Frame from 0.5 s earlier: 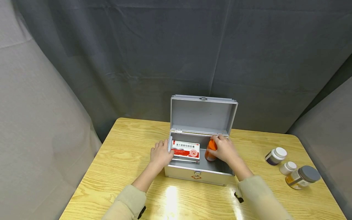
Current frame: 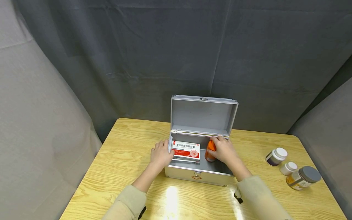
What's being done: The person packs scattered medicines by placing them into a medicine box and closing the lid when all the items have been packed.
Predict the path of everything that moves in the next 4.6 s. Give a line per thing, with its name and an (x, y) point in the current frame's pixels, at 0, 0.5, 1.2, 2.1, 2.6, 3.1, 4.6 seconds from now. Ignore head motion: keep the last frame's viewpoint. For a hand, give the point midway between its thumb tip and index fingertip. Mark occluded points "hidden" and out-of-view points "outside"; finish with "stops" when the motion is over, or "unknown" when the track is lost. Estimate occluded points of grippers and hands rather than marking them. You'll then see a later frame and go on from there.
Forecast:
right hand: (213, 144) (213, 144) (215, 142) (252, 137) (282, 144) (304, 156) (308, 167)

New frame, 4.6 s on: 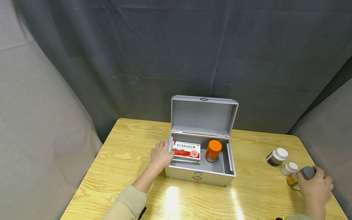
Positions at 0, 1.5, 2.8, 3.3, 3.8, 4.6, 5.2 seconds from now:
gray-lidded jar with yellow label: (300, 177) (299, 173) (272, 151) (258, 146) (244, 143) (224, 149) (218, 157)
right hand: (309, 168) (309, 164) (279, 142) (263, 136) (248, 134) (228, 140) (221, 148)

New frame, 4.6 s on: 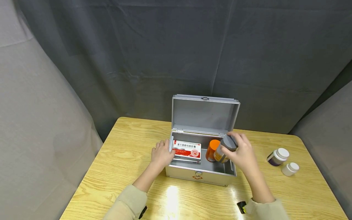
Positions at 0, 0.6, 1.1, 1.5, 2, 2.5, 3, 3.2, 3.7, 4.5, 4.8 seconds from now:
gray-lidded jar with yellow label: (225, 149) (219, 157) (216, 160) (215, 160) stops
right hand: (229, 140) (222, 148) (218, 153) (217, 155) (216, 156) (215, 157) (215, 158) (216, 158) (215, 157) (231, 141) (246, 135)

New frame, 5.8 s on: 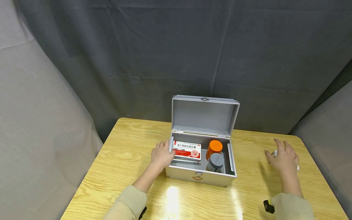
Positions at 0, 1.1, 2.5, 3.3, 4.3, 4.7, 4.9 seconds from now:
white bottle with dark purple label: (274, 156) (274, 158) (272, 162) (267, 161) (256, 148) (247, 144) (241, 143)
right hand: (272, 143) (278, 150) (275, 153) (272, 153) (261, 141) (253, 138) (247, 137)

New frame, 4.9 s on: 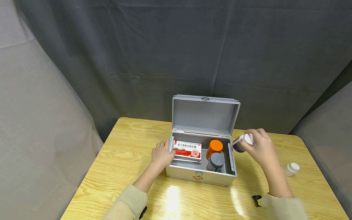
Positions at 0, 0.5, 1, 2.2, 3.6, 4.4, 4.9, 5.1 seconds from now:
white bottle with dark purple label: (242, 143) (225, 143) (208, 147) (187, 158) (183, 161) stops
right hand: (248, 137) (230, 137) (213, 141) (190, 153) (184, 159) (185, 161) (187, 155) (191, 152)

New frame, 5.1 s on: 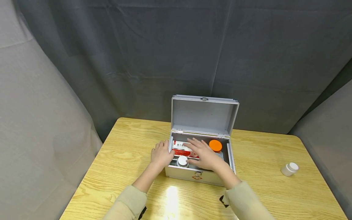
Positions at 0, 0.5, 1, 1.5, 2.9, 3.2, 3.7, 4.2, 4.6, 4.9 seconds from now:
right hand: (190, 152) (207, 145) (230, 139) (254, 138) (287, 156) (289, 159) (289, 162) (290, 163) stops

